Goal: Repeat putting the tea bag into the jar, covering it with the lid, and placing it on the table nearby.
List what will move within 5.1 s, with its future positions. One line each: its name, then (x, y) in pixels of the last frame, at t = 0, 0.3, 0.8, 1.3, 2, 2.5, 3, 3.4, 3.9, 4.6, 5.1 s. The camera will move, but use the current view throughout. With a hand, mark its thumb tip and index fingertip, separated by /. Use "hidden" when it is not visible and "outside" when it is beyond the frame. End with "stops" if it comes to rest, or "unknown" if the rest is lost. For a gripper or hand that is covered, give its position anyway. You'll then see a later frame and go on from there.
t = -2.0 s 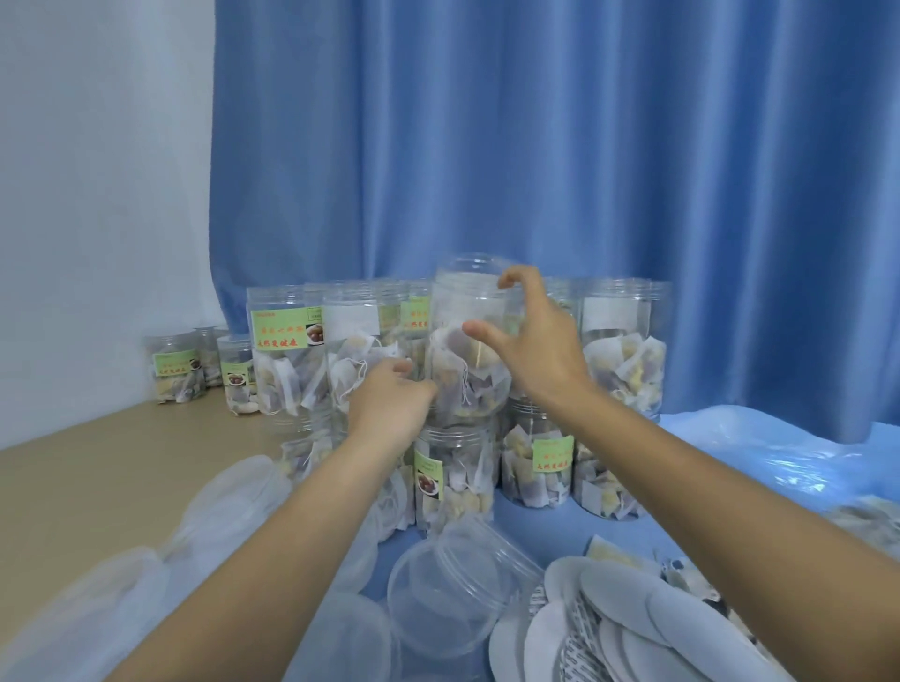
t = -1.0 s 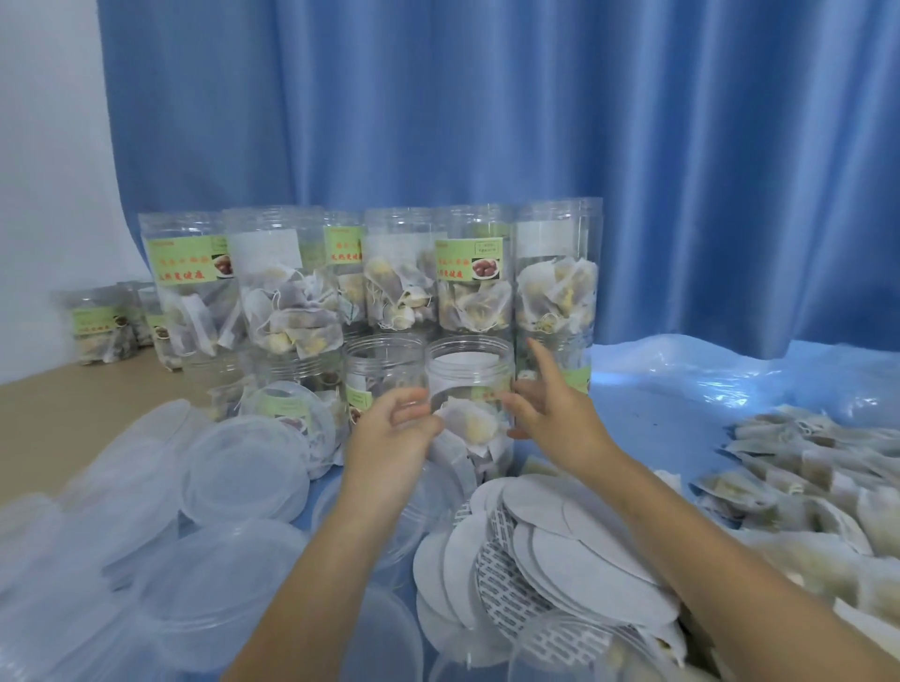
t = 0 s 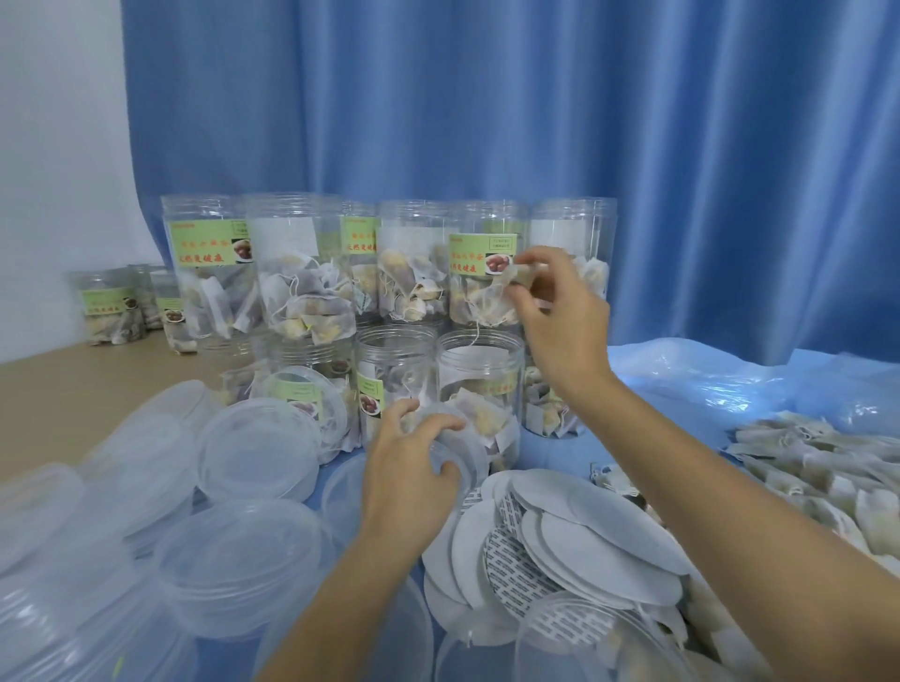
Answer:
clear jar of tea bags: (480, 397) (480, 397) (480, 397) (480, 397) (480, 397) (480, 397) (480, 397) (484, 401) (522, 390) (474, 403) (477, 409)
white tea bag: (495, 300) (480, 396) hidden hidden hidden hidden hidden hidden hidden hidden hidden
clear plastic lid: (447, 447) (443, 439) (414, 453) (463, 418) (515, 390) (506, 397) (469, 334) (483, 352) (558, 355) (564, 388) (563, 399)
round printed seal liner: hidden hidden (624, 536) (569, 404) (518, 392) (506, 397) (469, 331) (483, 349) (558, 355) (570, 388) (560, 362)
left hand: (442, 458)/(466, 422) (443, 468)/(482, 439) (427, 458)/(427, 436) (417, 396)/(422, 394) (494, 384)/(493, 387) (502, 393)/(512, 395) (481, 416)/(473, 409) (470, 427)/(467, 417) (474, 410)/(450, 400) (409, 378)/(419, 379) (409, 383)/(422, 385)
right hand: (511, 283)/(508, 258) (501, 383)/(499, 370) (590, 563)/(588, 506) (576, 365)/(566, 377) (528, 380)/(520, 368) (469, 431)/(506, 336) (420, 346)/(454, 306) (449, 387)/(465, 319) (515, 404)/(550, 299) (576, 453)/(547, 319) (564, 346)/(552, 388)

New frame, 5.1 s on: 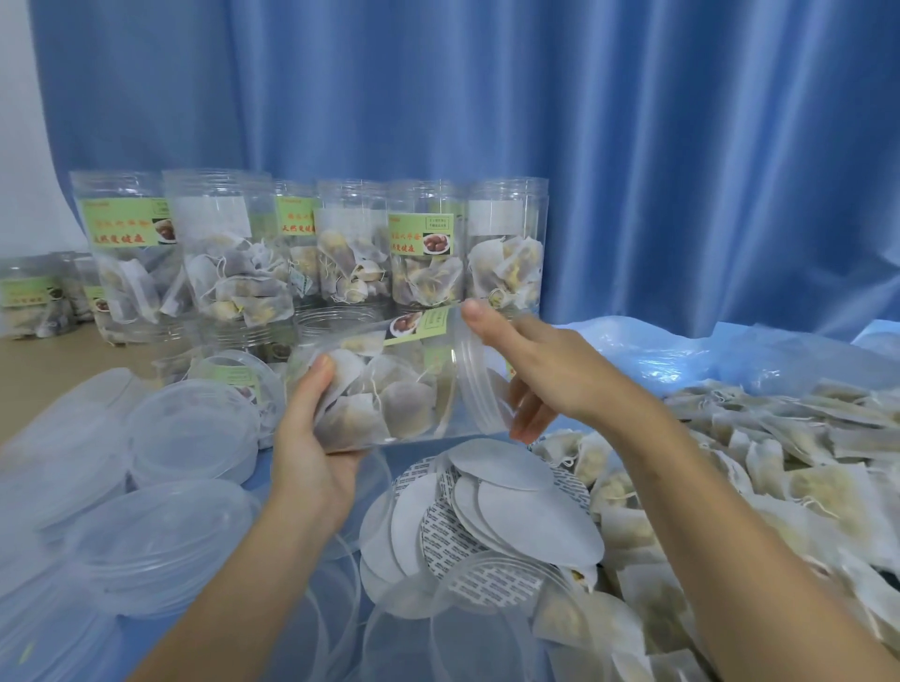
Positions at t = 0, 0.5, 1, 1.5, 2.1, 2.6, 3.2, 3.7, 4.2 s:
clear jar of tea bags: (401, 380) (408, 376) (413, 337) (229, 271) outside outside hidden hidden hidden
clear plastic lid: (480, 366) (479, 354) (448, 277) (233, 201) outside outside hidden hidden hidden
round printed seal liner: (472, 329) (459, 301) (445, 272) (232, 194) outside outside hidden hidden hidden
left hand: (334, 357)/(344, 357) (332, 356)/(349, 360) (325, 343)/(379, 358) (338, 361)/(251, 277) outside outside outside (280, 326)/(264, 286) (365, 405)/(351, 380)
right hand: (467, 311)/(478, 359) (440, 364)/(456, 283) (406, 357)/(457, 219) (177, 289)/(255, 120) outside outside outside (268, 298)/(253, 281) (492, 407)/(494, 404)

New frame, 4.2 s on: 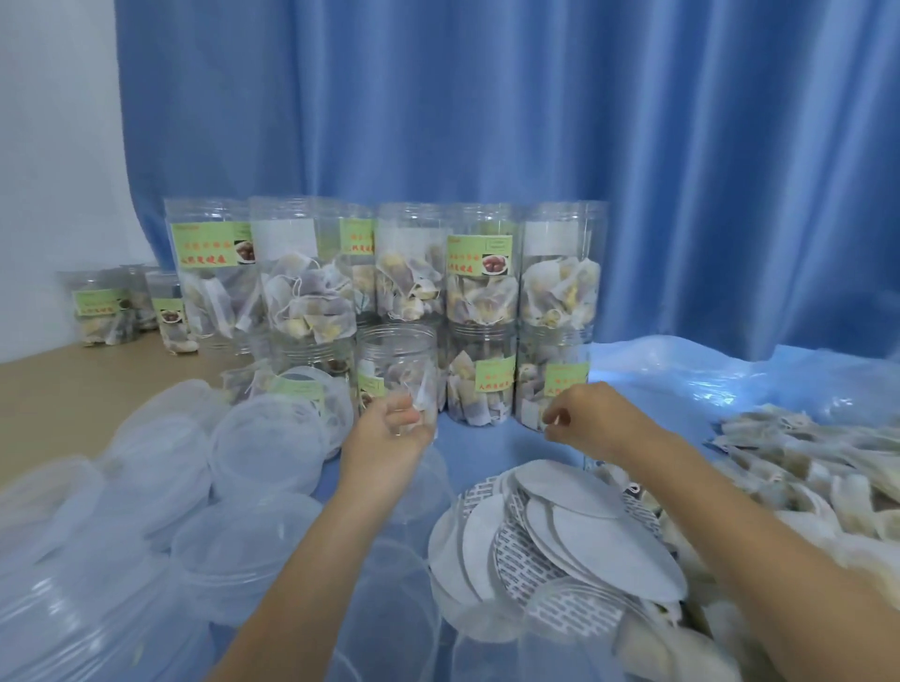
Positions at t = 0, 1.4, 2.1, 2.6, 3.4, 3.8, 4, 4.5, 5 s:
clear jar of tea bags: (397, 377) (397, 377) (410, 380) (494, 407) stops
clear plastic lid: hidden hidden hidden (416, 465) (419, 447) (508, 397) (505, 390) (492, 385) (478, 404)
round printed seal liner: hidden hidden hidden hidden (555, 412) (511, 397) (505, 388) (492, 385) (478, 404)
left hand: (432, 425)/(417, 399) (423, 455)/(435, 430) (403, 444)/(408, 423) (452, 464)/(426, 429) (453, 434)/(440, 383) (536, 450)/(536, 381) (521, 453)/(546, 418) (457, 401)/(463, 380) (445, 399)/(455, 376)
right hand: (551, 429)/(551, 426) (512, 367)/(512, 350) (421, 376)/(430, 360) (529, 404)/(526, 361) (571, 374)/(556, 391) (532, 368)/(516, 384) (556, 338)/(532, 360) (525, 373)/(520, 348) (485, 444)/(507, 332)

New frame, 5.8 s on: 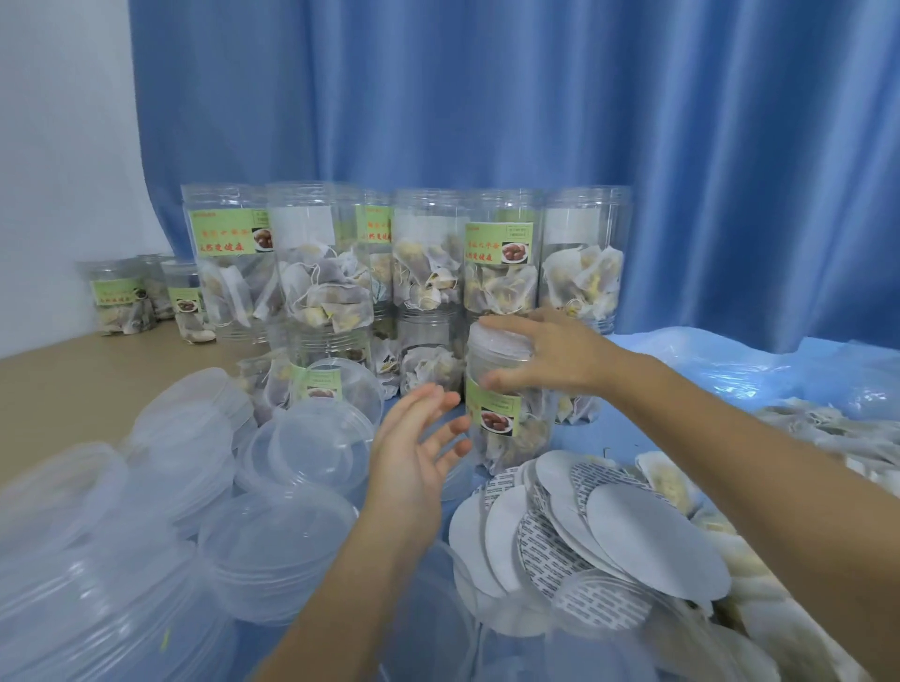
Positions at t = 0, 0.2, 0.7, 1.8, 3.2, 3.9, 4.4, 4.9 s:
clear jar of tea bags: (508, 401) (513, 404) (487, 370) (480, 385) (5, 417) (205, 305) stops
clear plastic lid: (506, 342) (516, 356) (559, 333) (557, 358) outside (199, 265) stops
round printed seal liner: (506, 337) (521, 353) hidden hidden outside hidden hidden hidden
left hand: (438, 393)/(442, 388) (442, 395)/(448, 393) (426, 371)/(439, 358) (426, 374)/(459, 373) outside (53, 388)/(23, 347) (176, 330)/(189, 298) (342, 251)/(281, 218)
right hand: (478, 382)/(475, 316) (499, 424)/(491, 321) (546, 367)/(562, 278) (534, 377)/(540, 278) outside (74, 373)/(31, 354) (186, 310)/(152, 289) (298, 224)/(331, 139)

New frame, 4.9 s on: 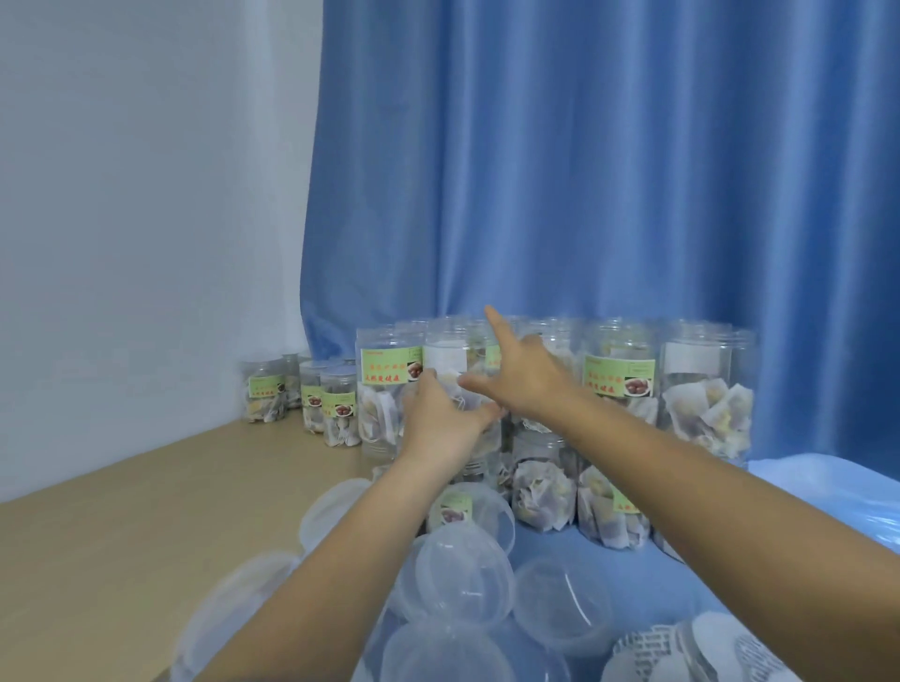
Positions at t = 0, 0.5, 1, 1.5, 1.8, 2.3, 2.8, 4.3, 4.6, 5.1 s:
clear jar of tea bags: (458, 368) (517, 369) (663, 529) (643, 543) (644, 547) stops
white tea bag: hidden hidden hidden hidden (820, 656) (654, 475) (657, 538) hidden hidden hidden
clear plastic lid: hidden hidden hidden hidden hidden hidden (552, 593) (707, 585) (720, 501) (628, 463)
round printed seal liner: hidden hidden outside outside outside outside outside (714, 590) (723, 500) (629, 462)
left hand: (499, 402)/(443, 366) (526, 416)/(455, 352) (653, 546)/(588, 474) (634, 558)/(590, 507) (634, 575)/(593, 525) (606, 578)/(592, 536) (592, 604)/(556, 563) (678, 579)/(665, 531) (636, 566)/(615, 528) (604, 552)/(589, 530)
right hand: (457, 372)/(484, 301) (512, 362)/(544, 323) (659, 534)/(689, 492) (781, 587)/(730, 556) (812, 621)/(768, 603) (657, 445)/(649, 431) (736, 622)/(742, 590) (701, 563)/(744, 463) (727, 510)/(707, 478) (594, 471)/(620, 439)

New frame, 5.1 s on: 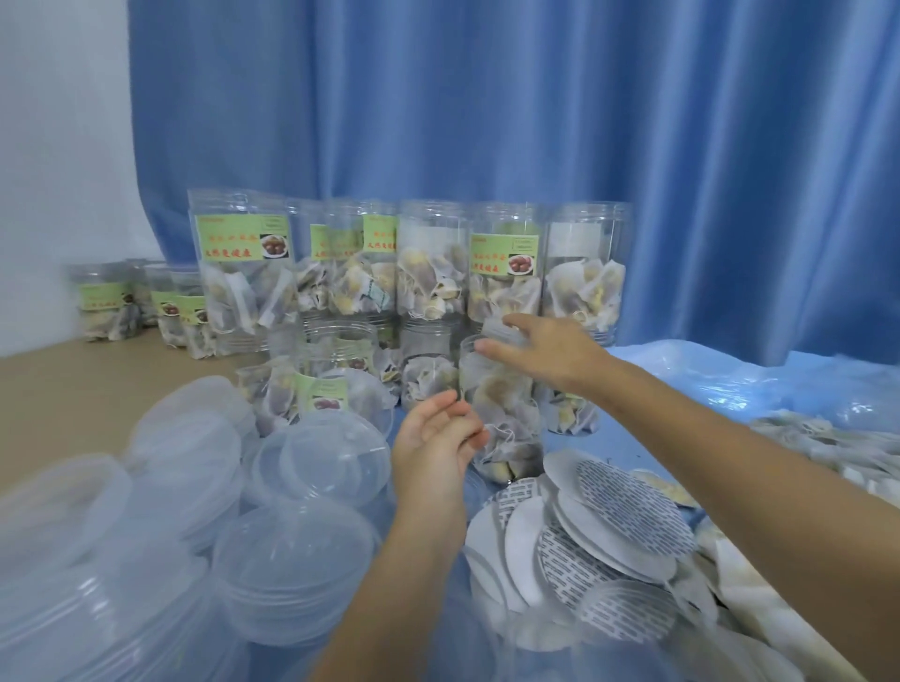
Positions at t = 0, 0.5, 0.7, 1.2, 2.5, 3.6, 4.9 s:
clear jar of tea bags: (501, 408) (504, 408) (511, 400) (483, 374) (499, 401) outside (228, 329)
clear plastic lid: (506, 335) (506, 354) (529, 356) (565, 344) (584, 388) outside (223, 289)
round printed seal liner: (506, 330) (506, 348) (529, 352) hidden hidden outside (219, 282)
left hand: (475, 413)/(460, 393) (473, 418)/(463, 402) (480, 401)/(441, 390) (412, 376)/(435, 374) (419, 384)/(454, 392) (25, 368)/outside (185, 302)/(209, 265)
right hand: (471, 341)/(502, 316) (486, 401)/(486, 331) (506, 409)/(514, 330) (568, 393)/(561, 296) (545, 409)/(551, 307) outside (160, 298)/(254, 303)

